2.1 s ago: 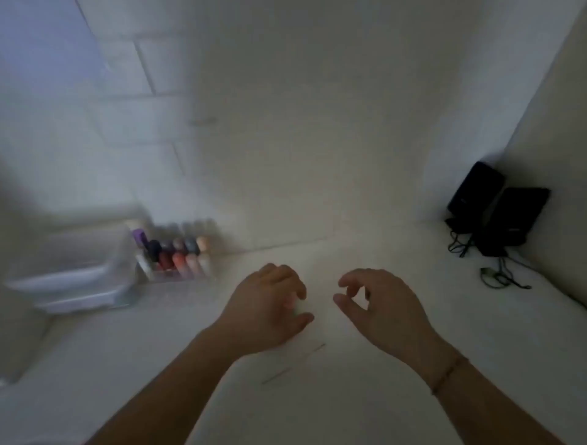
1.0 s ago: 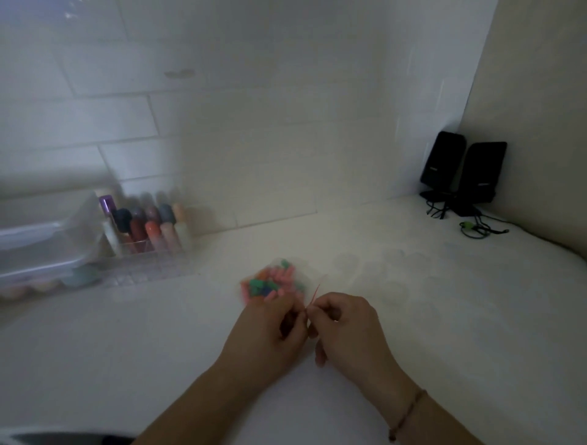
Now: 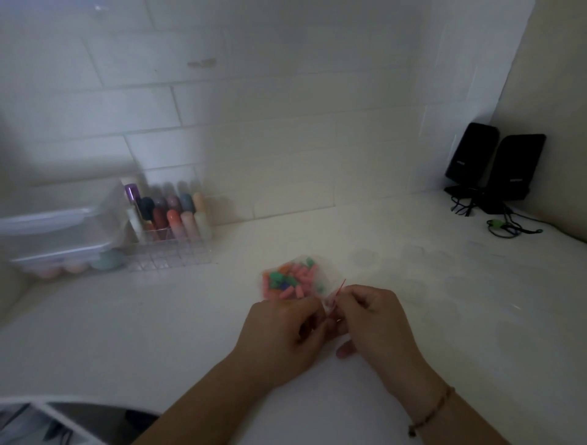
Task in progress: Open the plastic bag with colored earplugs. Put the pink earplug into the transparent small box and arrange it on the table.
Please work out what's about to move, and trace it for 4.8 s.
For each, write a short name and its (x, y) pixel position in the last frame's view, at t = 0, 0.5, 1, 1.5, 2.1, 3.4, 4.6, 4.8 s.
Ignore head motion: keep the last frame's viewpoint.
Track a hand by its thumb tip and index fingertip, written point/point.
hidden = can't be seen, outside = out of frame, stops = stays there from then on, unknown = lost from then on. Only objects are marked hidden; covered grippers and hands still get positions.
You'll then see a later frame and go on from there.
clear zip bag of colored earplugs: (296, 284) (297, 284) (295, 284) (316, 287) (326, 295) (303, 295) (293, 275) (293, 275)
small transparent hinged box: hidden hidden hidden hidden hidden hidden (438, 319) (436, 299)
purple foam earplug: hidden hidden hidden hidden hidden (331, 322) (318, 294) (318, 294)
left hand: (329, 319)/(311, 326) (321, 310)/(308, 319) (313, 307)/(299, 323) (311, 281)/(301, 291) (308, 251)/(295, 276) (284, 252)/(272, 236) (444, 333)/(447, 308) (438, 302)/(426, 275)
right hand: (339, 301)/(328, 315) (332, 302)/(317, 313) (324, 297)/(330, 320) (333, 319)/(342, 305) (377, 279)/(358, 278) (357, 300)/(356, 267) (458, 340)/(448, 295) (426, 310)/(425, 289)

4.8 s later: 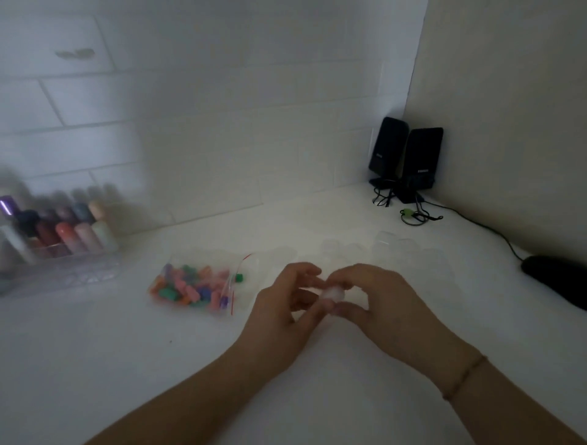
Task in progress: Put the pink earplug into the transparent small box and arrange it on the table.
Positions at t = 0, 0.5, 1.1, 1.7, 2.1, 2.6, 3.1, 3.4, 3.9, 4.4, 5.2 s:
clear zip bag of colored earplugs: (202, 284) (202, 284) (202, 284) (202, 284) (202, 284) (202, 284) (202, 284) (202, 284) (205, 291) (194, 296) (141, 310)
small transparent hinged box: (332, 295) (326, 292) (327, 295) (324, 290) (322, 289) (312, 294) (329, 297) (316, 325) (169, 227) (182, 222) (239, 255)
left hand: (333, 298)/(322, 273) (326, 306)/(322, 266) (325, 305)/(323, 267) (329, 305)/(324, 274) (316, 278)/(340, 279) (317, 289)/(316, 287) (343, 318)/(330, 297) (331, 321)/(342, 315) (164, 203)/(193, 214) (164, 203)/(199, 208) (223, 236)/(252, 236)
right hand: (325, 307)/(324, 286) (333, 296)/(337, 290) (336, 297)/(338, 300) (320, 312)/(324, 276) (331, 298)/(330, 262) (333, 301)/(335, 305) (341, 286)/(336, 286) (320, 302)/(305, 277) (242, 292)/(235, 286) (215, 298)/(218, 292) (247, 253)/(227, 252)

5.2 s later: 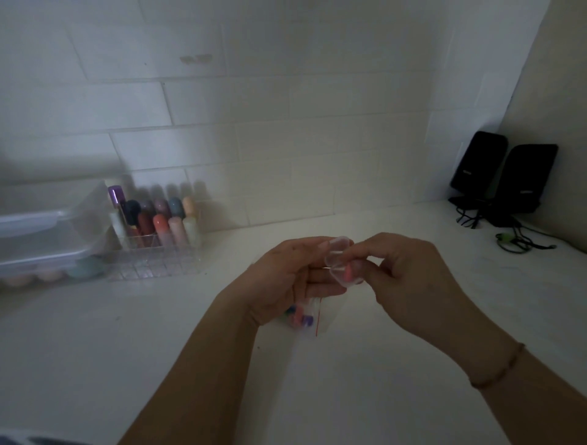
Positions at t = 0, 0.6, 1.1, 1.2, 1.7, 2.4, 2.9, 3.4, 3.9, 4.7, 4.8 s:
clear zip bag of colored earplugs: (307, 315) (307, 315) (307, 315) (307, 315) (297, 307) (279, 291) stops
small transparent hinged box: (341, 264) (342, 261) (305, 239) (303, 238) (316, 247) (327, 261) (332, 262) (350, 252) (396, 280) outside outside
pink foam earplug: (349, 273) (323, 258) (305, 248) (302, 246) (315, 257) (327, 270) (330, 269) (347, 253) (391, 281) outside outside
pink foam earplug: hidden hidden hidden hidden hidden (338, 260) (337, 264) (353, 252) (401, 281) outside outside
left hand: (330, 243)/(353, 246) (342, 256)/(358, 252) (290, 225)/(311, 223) (288, 224)/(309, 222) (300, 233)/(323, 231) (331, 245)/(342, 243) (335, 266)/(342, 242) (353, 267)/(348, 234) (392, 296)/(381, 233) outside/(570, 343) (582, 388)/(561, 344)
right hand: (351, 263)/(333, 260) (335, 276)/(329, 272) (321, 305)/(312, 288) (315, 290)/(309, 274) (313, 294)/(320, 301) (331, 261)/(336, 260) (356, 243)/(348, 245) (354, 242)/(356, 232) (395, 301)/(390, 269) outside outside

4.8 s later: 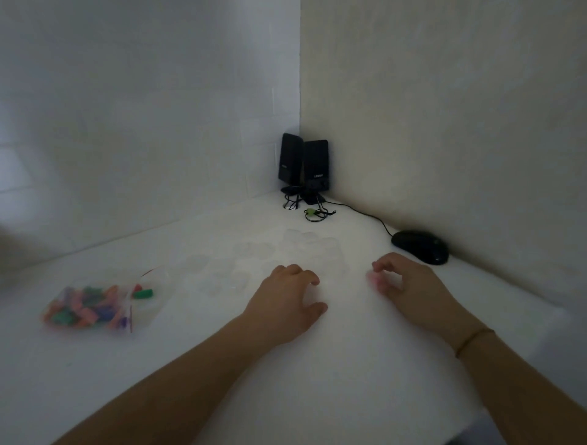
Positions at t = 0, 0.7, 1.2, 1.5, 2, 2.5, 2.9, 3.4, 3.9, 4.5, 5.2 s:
clear zip bag of colored earplugs: (98, 306) (98, 306) (98, 306) (98, 306) (98, 306) (98, 306) (98, 306) (98, 306) (98, 306) (102, 309) (79, 319)
small transparent hinged box: (378, 280) (360, 275) (360, 275) (360, 275) (360, 275) (360, 275) (360, 275) (360, 275) (360, 275) hidden hidden
small transparent hinged box: (312, 294) (198, 254) (189, 265) (186, 271) (188, 267) (184, 275) (185, 277) (188, 277) (177, 279) (24, 256) (50, 260)
pink foam earplug: (377, 281) (358, 275) (358, 275) (358, 275) (358, 275) (358, 275) (358, 275) (358, 275) (358, 275) hidden hidden
pink foam earplug: (382, 280) (363, 273) (363, 273) (363, 273) (363, 273) (363, 273) (363, 273) (363, 273) (363, 273) hidden hidden
left hand: (325, 299)/(319, 276) (191, 244)/(209, 249) (172, 259)/(202, 258) (192, 275)/(196, 256) (179, 264)/(209, 255) (182, 270)/(203, 266) (182, 275)/(203, 269) (192, 279)/(204, 270) (192, 280)/(212, 266) outside/(32, 235) (13, 238)/(62, 240)
right hand: (373, 281)/(374, 276) (206, 261)/(190, 244) (197, 268)/(197, 264) (189, 275)/(192, 255) (198, 269)/(194, 250) (198, 272)/(201, 267) (198, 278)/(202, 281) (197, 279)/(201, 283) (185, 273)/(177, 254) (134, 299)/(126, 302) (93, 330)/(108, 330)

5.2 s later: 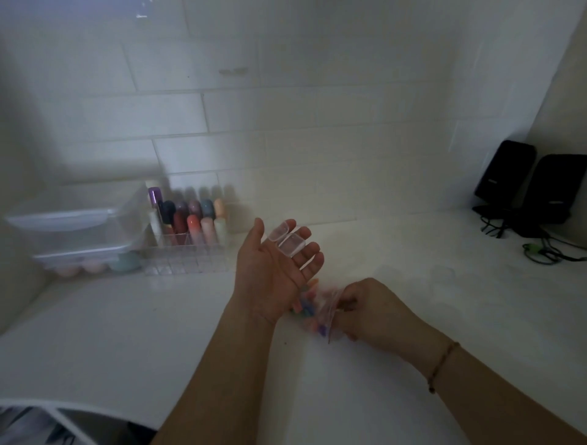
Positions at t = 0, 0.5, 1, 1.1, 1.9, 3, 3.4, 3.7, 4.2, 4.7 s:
clear zip bag of colored earplugs: (317, 310) (277, 284) (277, 284) (277, 284) (320, 303) (287, 288) stops
small transparent hinged box: (287, 240) (335, 248) (337, 242) (334, 242) (291, 240) (310, 240) (346, 250) (347, 253) (368, 275) (379, 281)
pink foam earplug: hidden (359, 249) (340, 258) (334, 257) (291, 249) (311, 252) (348, 271) (348, 273) (359, 279) (376, 280)
pink foam earplug: hidden hidden hidden hidden hidden (378, 251) (356, 259) (358, 265) (370, 279) (384, 281)
left hand: (268, 215)/(299, 225) (319, 221)/(356, 237) (327, 223)/(360, 238) (324, 220)/(356, 235) (268, 218)/(298, 225) (290, 214)/(323, 225) (332, 229)/(364, 242) (332, 230)/(365, 244) (372, 268)/(382, 253) (398, 283)/(357, 212)
right hand: (315, 321)/(323, 325) (358, 244)/(350, 241) (337, 257)/(335, 256) (335, 255)/(330, 251) (327, 288)/(334, 290) (370, 248)/(379, 248) (347, 267)/(354, 261) (350, 273)/(361, 263) (380, 278)/(371, 232) (378, 279)/(374, 274)

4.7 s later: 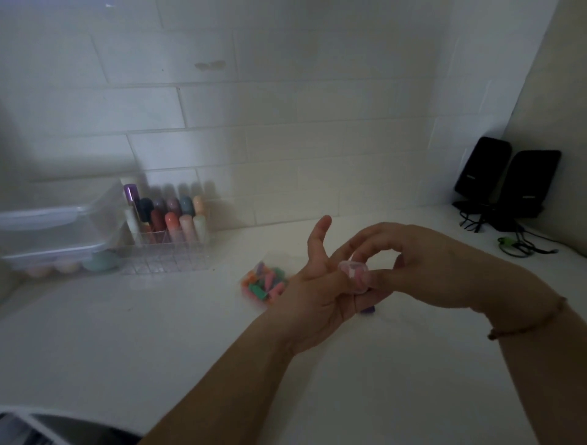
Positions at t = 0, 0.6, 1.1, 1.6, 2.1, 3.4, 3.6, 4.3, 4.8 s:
small transparent hinged box: (354, 276) (460, 347) outside outside outside outside outside hidden hidden
small transparent hinged box: hidden hidden hidden (583, 340) (547, 363) (426, 292) (425, 295) (439, 303) (260, 234)
pink foam earplug: (351, 275) (454, 348) outside outside outside outside outside hidden hidden
pink foam earplug: (359, 275) (466, 350) outside outside outside outside outside hidden hidden
left hand: (370, 277)/(332, 207) (480, 367)/(473, 330) outside outside/(568, 321) (577, 382)/(546, 340) (437, 287)/(444, 296) (435, 290)/(440, 297) (445, 316)/(458, 314) (260, 214)/(271, 225)
right hand: (351, 273)/(348, 269) (510, 351)/(508, 329) outside outside (553, 379)/(538, 342) (459, 304)/(447, 296) (454, 304)/(445, 302) (504, 307)/(464, 267) (325, 295)/(313, 280)

